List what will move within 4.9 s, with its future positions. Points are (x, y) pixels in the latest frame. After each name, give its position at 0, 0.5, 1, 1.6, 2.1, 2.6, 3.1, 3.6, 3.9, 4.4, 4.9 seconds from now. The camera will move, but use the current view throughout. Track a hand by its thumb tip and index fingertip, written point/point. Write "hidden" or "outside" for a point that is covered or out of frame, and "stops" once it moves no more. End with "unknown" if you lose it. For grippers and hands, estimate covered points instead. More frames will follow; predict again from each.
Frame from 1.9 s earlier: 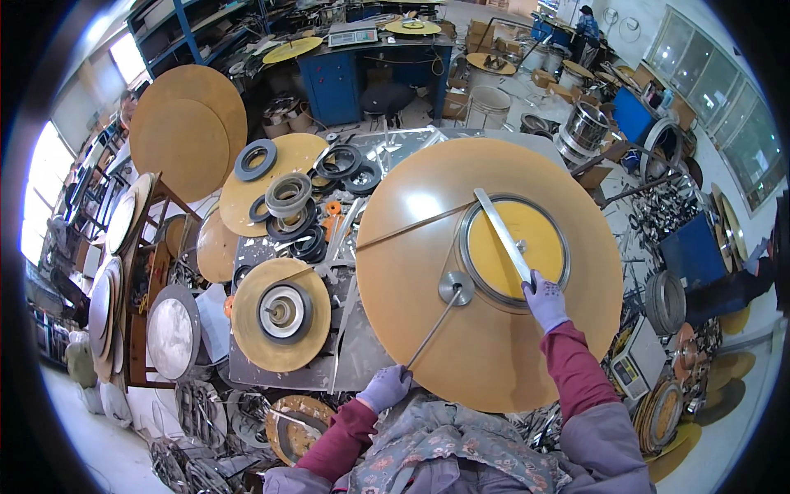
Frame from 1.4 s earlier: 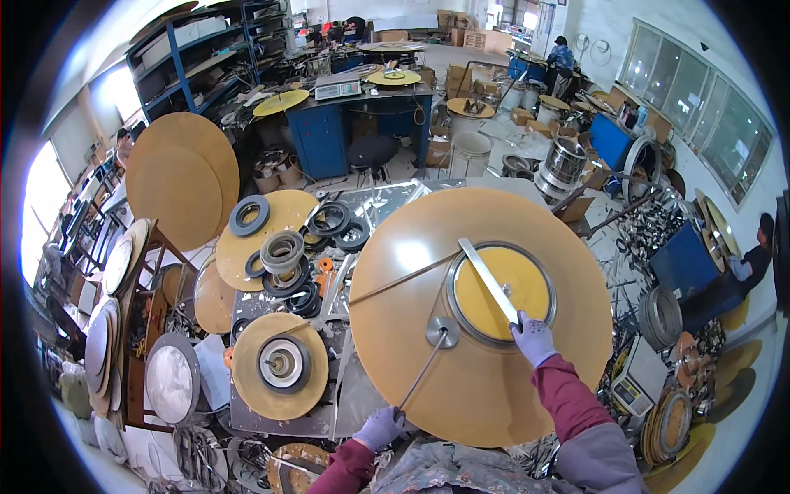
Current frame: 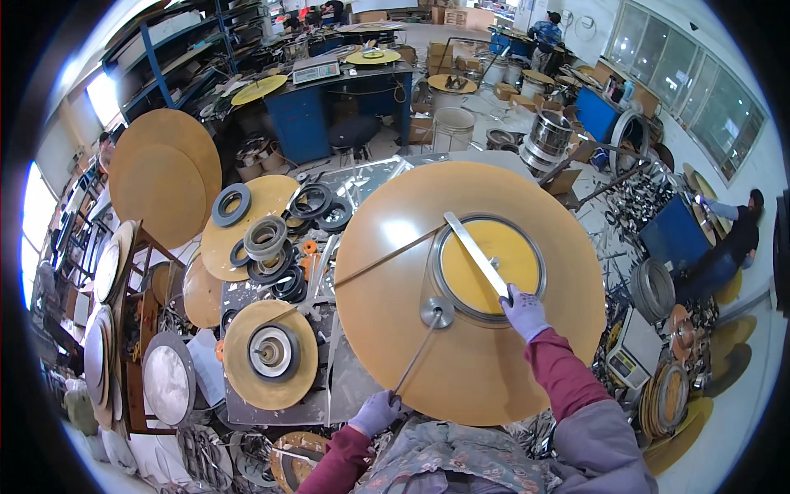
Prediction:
flat metal bar: (478, 257) (476, 257) (476, 256) (474, 254) (473, 254) (473, 253) (473, 252) (472, 253) (472, 253) (474, 254) (455, 275)
metal rod with round disc end: (418, 351) (419, 352) (417, 351) (415, 346) (413, 341) (399, 332) (404, 328) (409, 332) (411, 333) (409, 336) (403, 334)
left hand: (399, 399)/(396, 400) (399, 399)/(395, 399) (400, 398)/(396, 400) (402, 392)/(398, 401) (402, 387)/(399, 398) (390, 376)/(388, 390) (394, 375)/(393, 388) (399, 379)/(396, 392) (398, 381)/(396, 393) (397, 381)/(393, 390) (390, 380)/(386, 389)
right hand: (502, 300)/(512, 289) (501, 300)/(511, 293) (502, 299)/(511, 290) (502, 298)/(509, 289) (500, 297)/(508, 286) (500, 296)/(508, 287) (500, 296)/(508, 287) (500, 297)/(508, 286) (500, 296)/(508, 286) (501, 298)/(509, 287) (497, 326)/(500, 304)

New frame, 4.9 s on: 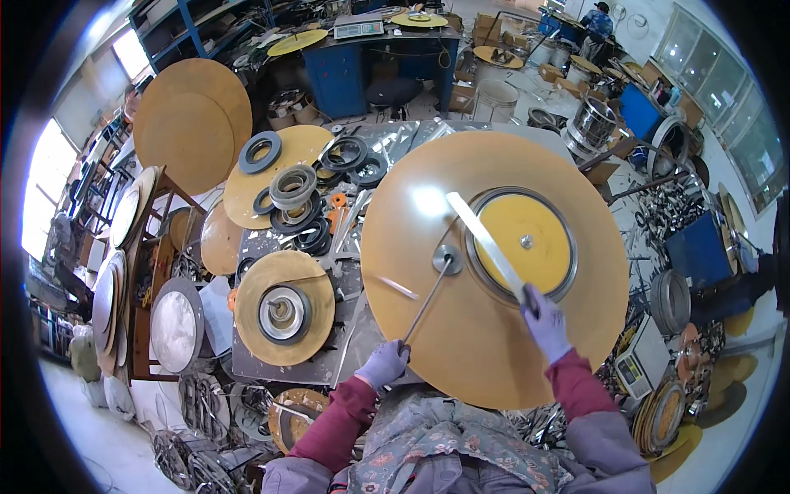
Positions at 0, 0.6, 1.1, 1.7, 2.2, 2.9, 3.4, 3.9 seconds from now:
flat metal bar: (490, 248) (480, 287) (572, 268) (554, 231) (250, 260) (324, 250) (291, 279) (481, 177)
metal rod with round disc end: (427, 301) (430, 302) (438, 305) (442, 307) (445, 349) (440, 322) (434, 318) (450, 325)
left hand: (407, 347)/(401, 355) (411, 348)/(406, 361) (418, 351)/(412, 358) (425, 353)/(420, 358) (439, 374)/(433, 374) (427, 363)/(422, 367) (423, 360)/(417, 364) (422, 367)/(416, 370)
right hand: (524, 308)/(531, 286) (516, 353)/(521, 330) (576, 321)/(584, 307) (568, 288)/(576, 274) (312, 262)/(303, 253) (361, 257)/(354, 245) (360, 255)/(347, 247) (532, 188)/(534, 178)

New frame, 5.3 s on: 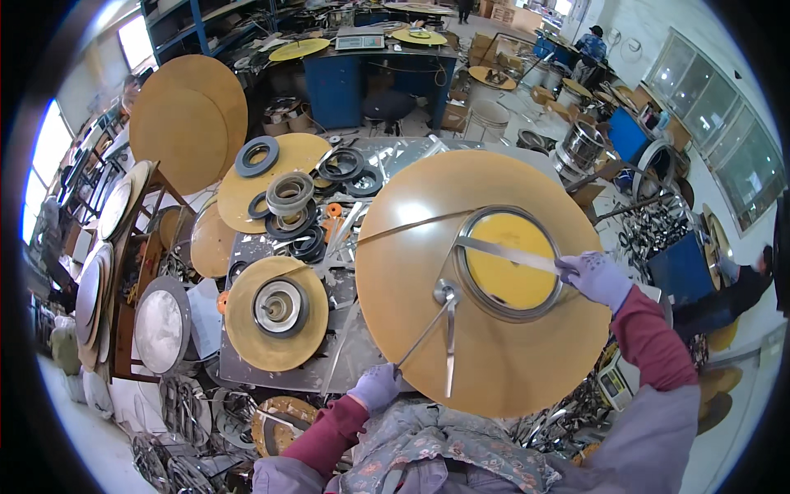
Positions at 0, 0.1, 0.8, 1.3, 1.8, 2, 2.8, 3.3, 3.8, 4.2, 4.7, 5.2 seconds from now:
flat metal bar: (511, 254) (516, 243) (498, 237) (499, 237) (498, 238) (496, 237) (486, 251) (495, 305) (483, 313) (525, 274) (535, 341) (543, 347)
metal rod with round disc end: (425, 332) (430, 335) (433, 337) (427, 328) (424, 323) (424, 322) (417, 312) (414, 302) (419, 286) (443, 245) (433, 330) (321, 398)
left hand: (398, 375)/(394, 376) (403, 376)/(397, 379) (410, 379)/(402, 382) (404, 373)/(398, 375) (403, 367)/(396, 369) (405, 366)/(400, 368) (399, 353)/(391, 366) (395, 348)/(390, 364) (399, 326)/(392, 341) (420, 281)/(410, 292) (404, 377)/(395, 383) (322, 448)/(324, 462)
right hand: (564, 277)/(561, 267) (555, 273)/(552, 264) (518, 281)/(520, 271) (518, 280)/(521, 272) (520, 281)/(522, 272) (518, 281)/(520, 272) (519, 314)/(520, 297) (523, 376)/(518, 361) (521, 368)/(515, 368) (536, 349)/(539, 322) (545, 406)/(550, 386) (553, 406)/(558, 387)

